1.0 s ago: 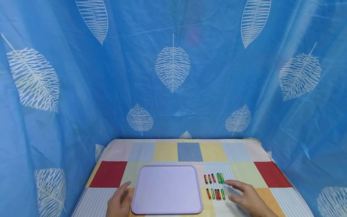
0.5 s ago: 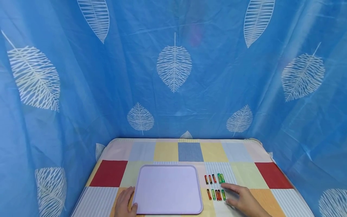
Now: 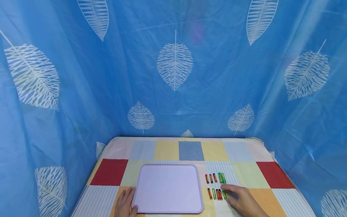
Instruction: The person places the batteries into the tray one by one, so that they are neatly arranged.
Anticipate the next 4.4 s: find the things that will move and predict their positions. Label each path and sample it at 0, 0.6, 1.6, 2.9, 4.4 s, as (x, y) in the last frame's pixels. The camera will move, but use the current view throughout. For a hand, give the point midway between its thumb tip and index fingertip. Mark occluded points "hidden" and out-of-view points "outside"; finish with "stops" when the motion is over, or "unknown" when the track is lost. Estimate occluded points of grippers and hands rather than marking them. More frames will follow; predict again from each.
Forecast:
green battery: (224, 194) (223, 193) (223, 187) (185, 176) (142, 183)
right hand: (223, 196) (222, 196) (222, 188) (185, 176) (140, 185)

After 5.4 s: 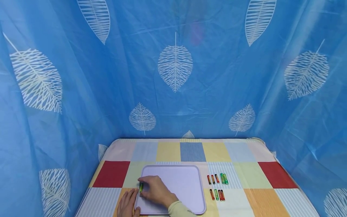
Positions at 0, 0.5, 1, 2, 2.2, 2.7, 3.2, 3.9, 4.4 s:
red and black battery: (222, 195) (222, 195) (222, 195) (222, 195) (222, 195) (222, 195) (222, 194) (224, 192) (209, 185)
right hand: (140, 188) (149, 182) (166, 177) (203, 180) (209, 182) (221, 192) (220, 195) (223, 194) (209, 185)

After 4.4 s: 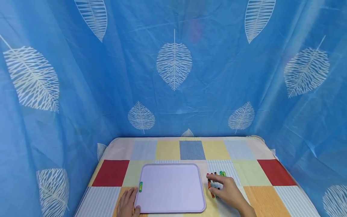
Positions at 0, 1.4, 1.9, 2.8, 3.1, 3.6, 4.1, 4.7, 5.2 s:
red and black battery: (209, 184) (166, 177) (155, 180) (145, 186) stops
right hand: (209, 184) (165, 177) (154, 180) (143, 187) (141, 187) (140, 188) (148, 185) (165, 180) (178, 180)

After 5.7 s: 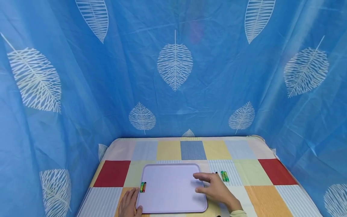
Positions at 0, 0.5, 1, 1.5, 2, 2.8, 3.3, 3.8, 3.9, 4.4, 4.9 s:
red and black battery: (221, 192) (221, 192) (221, 192) (221, 192) (221, 191) (209, 186) (196, 183) (182, 179) (178, 179) (165, 177) (153, 181)
right hand: (196, 184) (210, 187) (218, 190) (219, 194) (220, 193) (208, 187) (195, 184) (182, 180) (178, 179) (164, 178) (152, 182)

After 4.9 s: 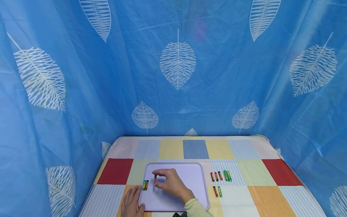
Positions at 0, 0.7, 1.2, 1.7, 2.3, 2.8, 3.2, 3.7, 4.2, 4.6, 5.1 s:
red and black battery: (155, 179) (150, 185) stops
right hand: (154, 180) (147, 187) (146, 187) (148, 185) (159, 183) (169, 181) (178, 183) (194, 185) (211, 187) (218, 192) (218, 192)

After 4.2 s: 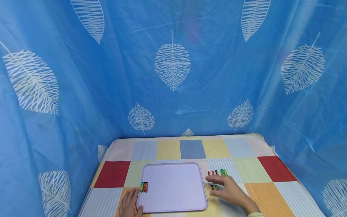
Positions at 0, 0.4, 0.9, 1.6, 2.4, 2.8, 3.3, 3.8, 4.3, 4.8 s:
green battery: (216, 187) (216, 187) (218, 189) (216, 187) (198, 183) (185, 181) (169, 180) (154, 184) (150, 186) (149, 187)
right hand: (208, 187) (216, 190) (216, 191) (215, 190) (197, 184) (185, 183) (169, 181) (154, 185) (148, 187) (146, 188)

